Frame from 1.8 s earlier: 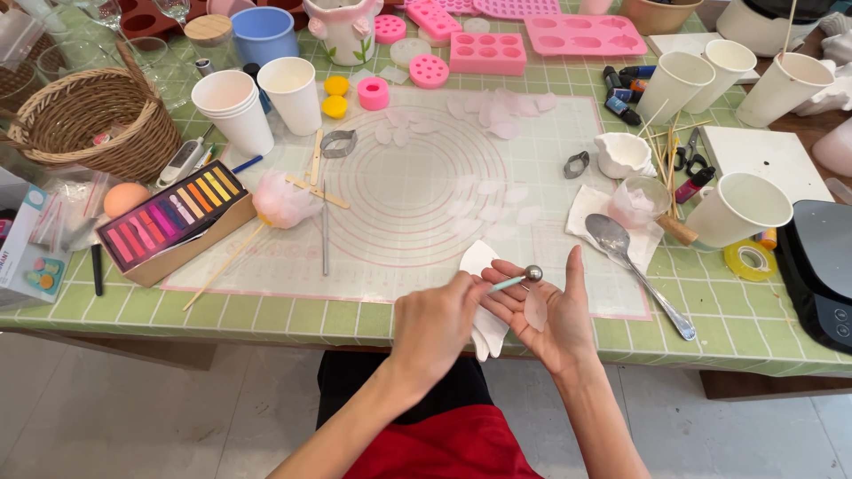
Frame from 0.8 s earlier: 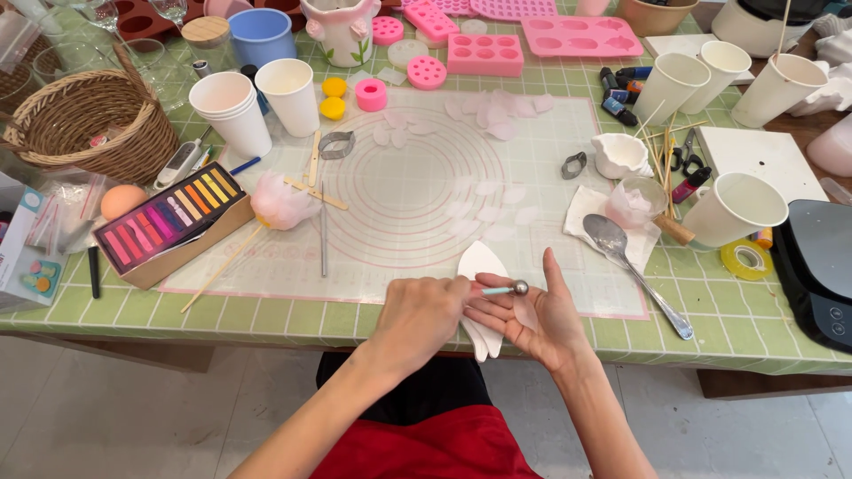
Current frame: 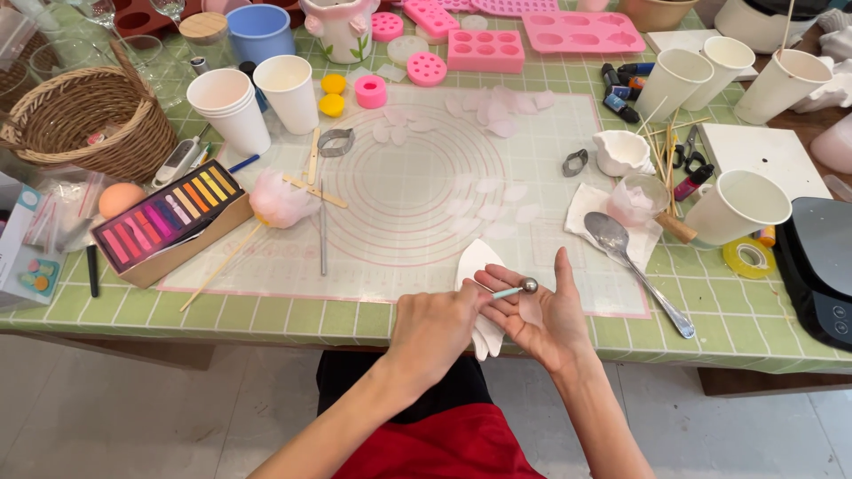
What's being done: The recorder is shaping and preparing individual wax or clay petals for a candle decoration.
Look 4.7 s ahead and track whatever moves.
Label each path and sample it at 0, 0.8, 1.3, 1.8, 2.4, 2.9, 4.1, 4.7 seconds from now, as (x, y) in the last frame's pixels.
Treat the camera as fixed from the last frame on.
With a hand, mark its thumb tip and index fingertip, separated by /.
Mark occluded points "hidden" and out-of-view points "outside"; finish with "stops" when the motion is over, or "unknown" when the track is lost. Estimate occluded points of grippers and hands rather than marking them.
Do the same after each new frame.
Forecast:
teal-handled metal ball tool: (497, 295) (508, 316) (502, 300) (489, 305) (468, 262) (349, 252) (342, 262) (342, 262)
pale pink wax petal: (530, 309) (539, 304) (537, 306) (536, 304) (536, 296) (522, 295) (481, 284) (480, 294)
left hand: (479, 302)/(467, 286) (500, 330)/(491, 323) (490, 300)/(476, 310) (480, 313)/(472, 307) (454, 281)/(457, 293) (347, 260)/(340, 251) (462, 272)/(472, 257) (464, 279)/(475, 270)
right hand: (567, 249)/(488, 269) (587, 251)/(498, 263) (585, 247)/(497, 262) (602, 243)/(496, 249) (585, 240)/(504, 244) (584, 243)/(496, 229) (496, 296)/(474, 292) (492, 295)/(471, 298)

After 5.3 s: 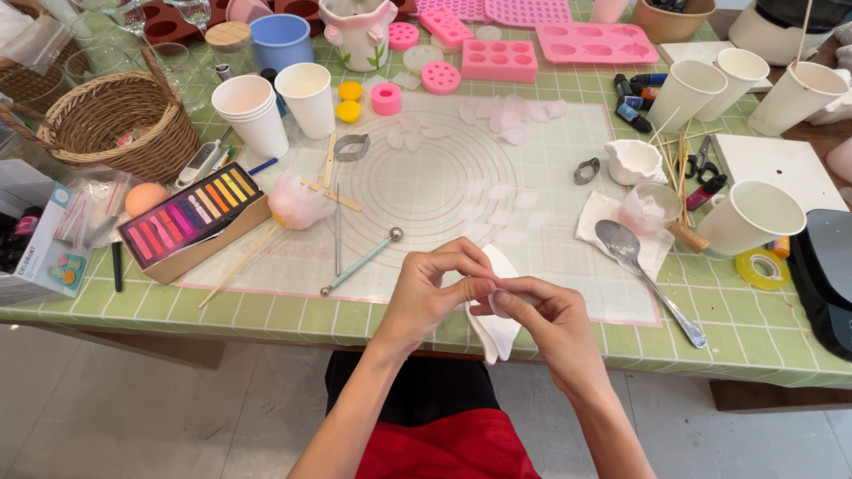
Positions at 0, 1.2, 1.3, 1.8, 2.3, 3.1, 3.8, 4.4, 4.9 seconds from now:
right hand: (501, 297)/(488, 288) (507, 299)/(494, 289) (506, 302)/(491, 291) (507, 300)/(494, 291) (515, 296)/(496, 293) (512, 310)/(506, 288) (509, 311)/(506, 292) stops

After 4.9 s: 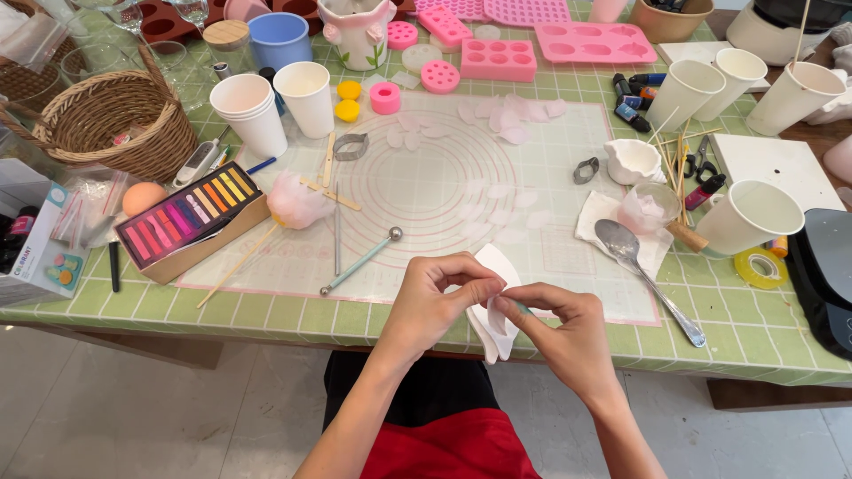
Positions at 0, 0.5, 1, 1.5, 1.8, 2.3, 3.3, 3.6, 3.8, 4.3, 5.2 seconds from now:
pale pink wax petal: (497, 311) (499, 309) (502, 294) (498, 307) (508, 290) (495, 286) (409, 146) (447, 157) (502, 233) (514, 309) (545, 313)
silver needle tool: (337, 230) (337, 230) (337, 230) (337, 230) (337, 230) (337, 230) (337, 230) (337, 230) (337, 230) (337, 230) (415, 242)
left hand: (495, 286)/(498, 283) (493, 282)/(498, 282) (491, 276)/(495, 275) (489, 292)/(490, 290) (493, 292)/(500, 276) (485, 282)/(492, 270) (404, 134)/(400, 134) (444, 139)/(443, 140) (493, 216)/(495, 214) (480, 262)/(478, 252) (351, 218)/(350, 200)
right hand: (505, 309)/(502, 295) (525, 290)/(511, 286) (501, 300)/(488, 279) (499, 308)/(480, 301) (510, 298)/(497, 282) (503, 290)/(489, 277) (539, 278)/(532, 274) (557, 273)/(539, 277) (582, 260)/(539, 242) (556, 277)/(497, 264) (606, 276)/(532, 252)

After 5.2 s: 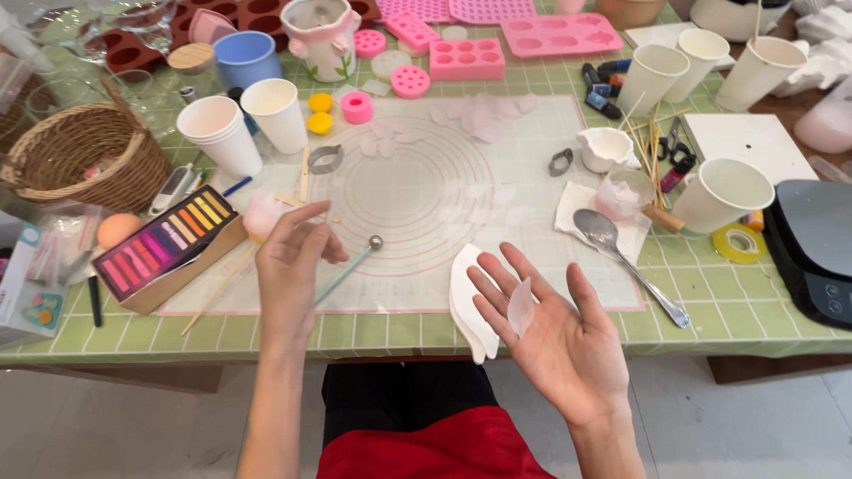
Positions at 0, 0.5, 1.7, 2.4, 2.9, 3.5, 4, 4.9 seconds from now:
pale pink wax petal: (520, 307) (538, 302) (518, 267) (519, 269) stops
silver needle tool: (388, 247) (462, 254) (450, 229) (456, 241) stops
left hand: (322, 229)/(320, 210) (435, 331)/(456, 261) (432, 214)/(452, 220) (445, 230)/(462, 240) (449, 231)/(466, 240) stops
right hand: (577, 265)/(503, 247) (545, 322)/(514, 244) (532, 274)/(496, 228) (523, 275)/(493, 231) stops

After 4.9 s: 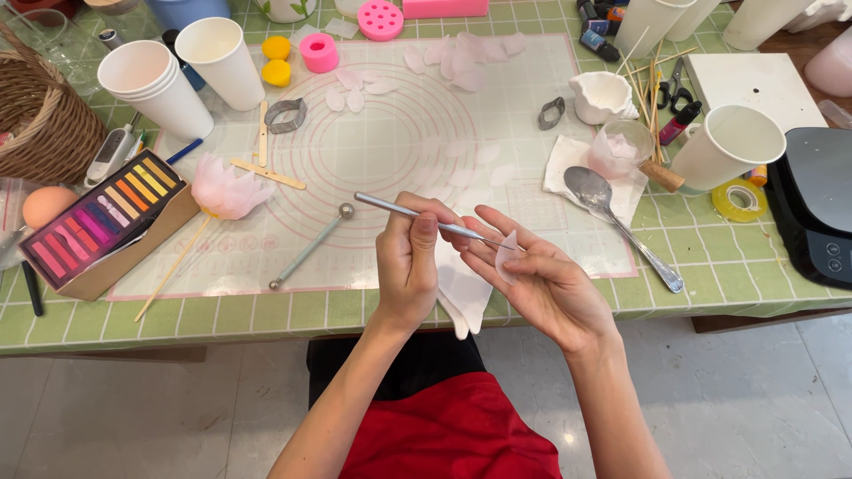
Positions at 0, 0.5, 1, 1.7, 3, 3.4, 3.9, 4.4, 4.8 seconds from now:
pale pink wax petal: (507, 257) (507, 256) (508, 257) (519, 251) (462, 241) (331, 109) (336, 124) stops
silver needle tool: (439, 224) (439, 223) (442, 225) (303, 184) (277, 226) stops
left hand: (430, 213)/(447, 221) (430, 214)/(447, 222) (432, 214)/(449, 224) (311, 181)/(318, 175) (468, 215)/(461, 213) (327, 90)/(322, 88) (415, 136)/(425, 128) (423, 152)/(446, 136) (423, 151)/(437, 147)
right hand: (509, 263)/(476, 212) (510, 265)/(479, 212) (509, 264)/(478, 212) (547, 222)/(498, 209) (499, 192)/(445, 202) (546, 204)/(528, 195) (559, 205)/(540, 209) stops

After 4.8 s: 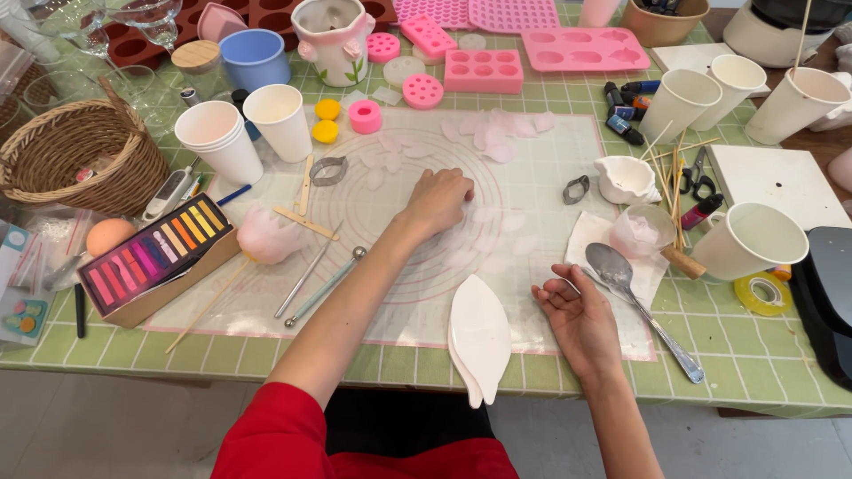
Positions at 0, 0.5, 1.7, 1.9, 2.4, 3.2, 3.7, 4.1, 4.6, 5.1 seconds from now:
pale pink wax petal: hidden (464, 201) (428, 330) (463, 348) (473, 348) hidden hidden hidden hidden hidden
white leaf-shaped veiner mold half: (481, 337) (481, 337) (483, 322) (517, 301) (514, 303) (484, 317) (479, 332) stops
white leaf-shaped veiner mold half: (455, 345) (455, 345) (455, 345) (455, 345) (455, 345) (470, 360) (468, 350) (470, 349) (471, 352) hidden
left hand: (450, 207)/(464, 204) (453, 197)/(469, 192) (431, 306)/(431, 305) (467, 339)/(466, 334) (474, 340)/(474, 333) (473, 307)/(461, 288) (464, 331)/(457, 300) (461, 336)/(454, 304) (462, 339)/(454, 308) (450, 424)/(473, 400)
right hand: (580, 271)/(558, 271) (579, 270)/(557, 270) (479, 346)/(489, 314) (535, 297)/(520, 299) (527, 302)/(516, 300) (468, 340)/(487, 319) (493, 357)/(492, 335) (496, 360)/(492, 337) (499, 358)/(493, 335) (493, 424)/(484, 383)

